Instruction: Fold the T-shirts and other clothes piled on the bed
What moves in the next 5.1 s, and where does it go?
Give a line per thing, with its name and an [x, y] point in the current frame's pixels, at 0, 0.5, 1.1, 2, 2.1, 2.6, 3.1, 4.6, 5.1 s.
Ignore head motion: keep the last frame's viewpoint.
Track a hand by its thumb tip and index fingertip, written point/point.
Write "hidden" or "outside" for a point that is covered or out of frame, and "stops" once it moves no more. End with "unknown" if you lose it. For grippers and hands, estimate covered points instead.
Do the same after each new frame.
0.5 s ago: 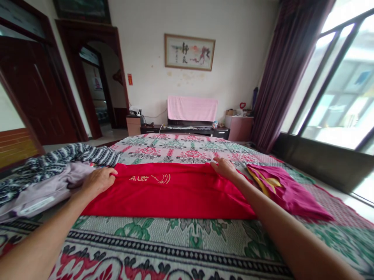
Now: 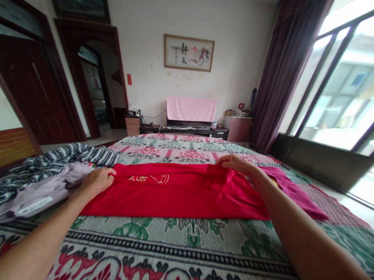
left hand: [111, 176]/[115, 175] [110, 174]/[115, 173] [106, 173]/[113, 170] [126, 171]/[125, 167] [125, 171]/[125, 168] [123, 173]/[125, 173] [123, 173]/[124, 172] [111, 175]/[111, 173] [107, 185]/[99, 186]
right hand: [223, 167]/[216, 167] [203, 173]/[201, 174] [202, 171]/[206, 178] [230, 159]/[224, 157] [232, 163]/[227, 160] [226, 168]/[221, 167] [228, 166]/[224, 164] [198, 174]/[192, 174] [188, 187]/[184, 185]

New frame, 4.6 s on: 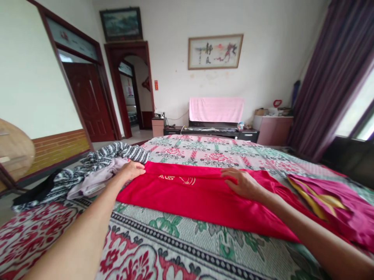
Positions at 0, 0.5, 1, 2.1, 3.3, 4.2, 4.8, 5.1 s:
red T-shirt with printed lettering: [205, 196] [203, 194] [207, 194] [215, 198] [215, 194] [215, 191] [215, 194] [217, 191]
left hand: [144, 171]/[144, 169] [142, 179]/[136, 180] unknown
right hand: [228, 179]/[221, 178] [216, 192]/[212, 189] [216, 191]/[213, 192] [196, 206]/[195, 212] [201, 206]/[196, 210] [203, 205]/[198, 209] [215, 218]/[211, 223] [203, 198]/[196, 198]

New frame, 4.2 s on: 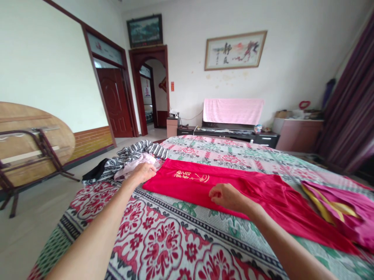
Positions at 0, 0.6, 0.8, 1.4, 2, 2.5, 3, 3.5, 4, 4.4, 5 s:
red T-shirt with printed lettering: [228, 184] [228, 187] [230, 184] [231, 186] [239, 192] [239, 192] [237, 190] [216, 188] [199, 187] [213, 186] [250, 194]
left hand: [154, 173]/[155, 174] [159, 177]/[159, 174] [159, 172]/[159, 171] [164, 171]/[164, 168] [170, 174]/[168, 169] [166, 172]/[162, 167] [155, 177]/[148, 181] unknown
right hand: [216, 197]/[212, 200] [226, 208]/[222, 212] [216, 191]/[210, 191] [208, 196]/[203, 188] [207, 197]/[203, 188] [207, 198]/[203, 189] [207, 197]/[203, 189] [180, 175]/[175, 173] [158, 167]/[166, 165] [174, 157]/[176, 158] [207, 171]/[208, 166]

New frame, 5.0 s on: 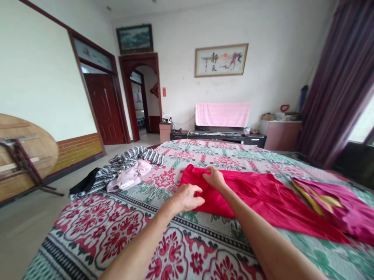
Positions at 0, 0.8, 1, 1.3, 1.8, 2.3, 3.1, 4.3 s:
red T-shirt with printed lettering: [248, 194] [240, 193] [240, 193] [236, 192] [236, 194] [247, 195] [265, 199] [264, 198]
left hand: [200, 198]/[201, 190] [189, 190]/[188, 188] [183, 187]/[179, 185] [181, 188]/[177, 189] [182, 198]/[172, 200] [190, 192]/[186, 192] [234, 209]/[236, 207] [216, 195]/[217, 187]
right hand: [205, 174]/[205, 169] [207, 166]/[207, 165] [205, 171]/[204, 166] [204, 169]/[201, 167] [182, 170]/[187, 173] unknown

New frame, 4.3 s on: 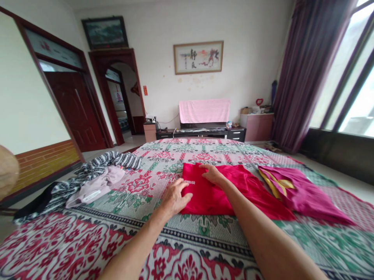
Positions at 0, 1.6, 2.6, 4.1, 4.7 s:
red T-shirt with printed lettering: [231, 190] [217, 192] [193, 195] [194, 194] [190, 195]
left hand: [189, 193]/[190, 185] [167, 189]/[165, 194] [148, 188]/[141, 195] [151, 194]/[143, 197] [152, 192]/[145, 194]
right hand: [204, 176]/[199, 167] [180, 175]/[180, 178] [202, 168]/[200, 167] [167, 174]/[168, 172] unknown

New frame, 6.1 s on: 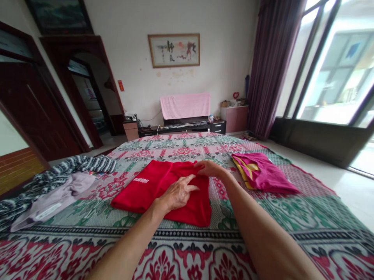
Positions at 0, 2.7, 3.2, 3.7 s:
red T-shirt with printed lettering: [167, 191] [155, 192] [145, 196] [159, 191]
left hand: [189, 191]/[199, 188] [102, 189]/[107, 183] unknown
right hand: [199, 173]/[194, 169] [168, 192]/[163, 194] [178, 214]/[179, 217] [212, 194]/[219, 196]

